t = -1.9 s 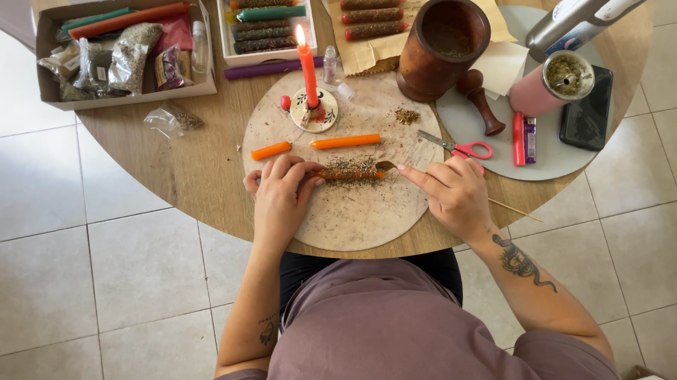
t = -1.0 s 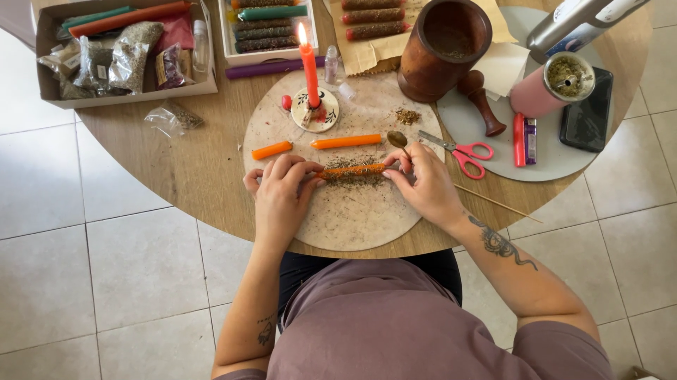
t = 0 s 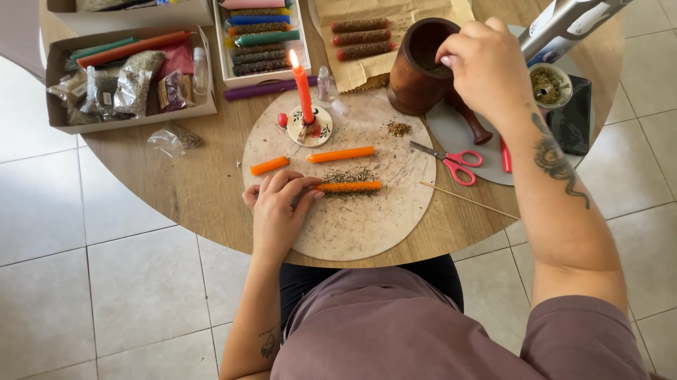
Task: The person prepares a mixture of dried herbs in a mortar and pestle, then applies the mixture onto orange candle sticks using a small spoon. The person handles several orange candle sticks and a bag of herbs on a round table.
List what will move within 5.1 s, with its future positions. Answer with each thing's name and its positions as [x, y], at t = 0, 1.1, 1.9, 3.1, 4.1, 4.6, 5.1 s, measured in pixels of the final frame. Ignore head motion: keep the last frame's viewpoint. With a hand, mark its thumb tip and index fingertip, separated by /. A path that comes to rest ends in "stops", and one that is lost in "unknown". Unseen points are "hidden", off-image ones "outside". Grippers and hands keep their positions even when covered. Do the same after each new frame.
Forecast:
small brass spoon: hidden [376, 177] [363, 178] [433, 49] [417, 105] [372, 176] [356, 173]
right hand: [450, 53]/[440, 58] [401, 178]/[393, 173] [395, 182]/[379, 177] [467, 44]/[460, 47] [449, 111]/[437, 109] [398, 178]/[383, 171] [387, 176]/[369, 171]

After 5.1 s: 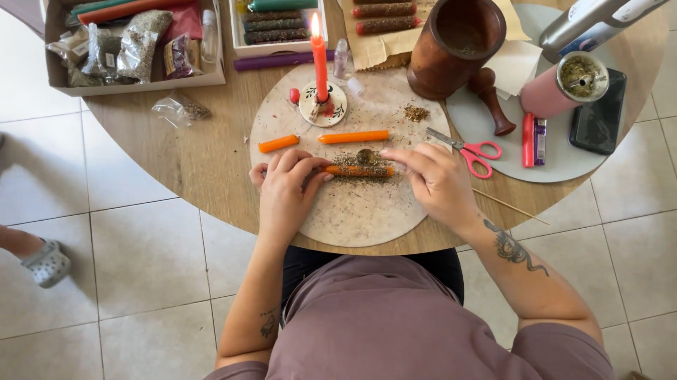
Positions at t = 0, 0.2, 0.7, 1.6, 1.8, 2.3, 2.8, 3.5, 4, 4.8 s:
small brass spoon: [370, 156] [358, 157] [342, 157] [397, 153] [391, 155] [354, 161] [374, 123] [465, 47] [430, 95] [384, 161]
right hand: [403, 162]/[384, 155] [390, 160]/[369, 154] [377, 160]/[355, 154] [428, 163]/[410, 155] [421, 163]/[404, 157] [395, 165]/[366, 161] [429, 143]/[395, 130] [485, 40]/[473, 42] [460, 101]/[450, 96] [417, 162]/[402, 158]

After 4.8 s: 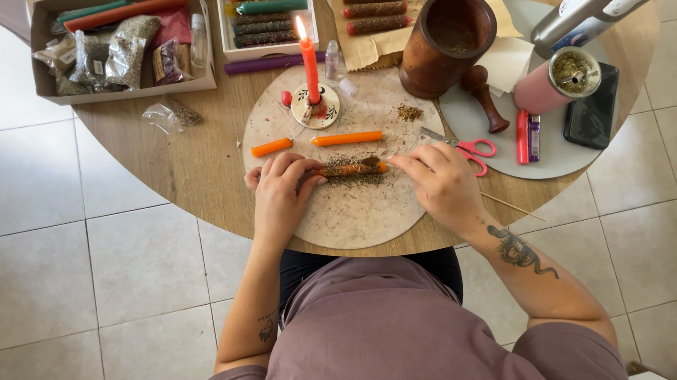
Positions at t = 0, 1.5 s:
small brass spoon: [377, 161] [456, 51]
right hand: [410, 161]/[394, 159] [490, 60]/[477, 57]

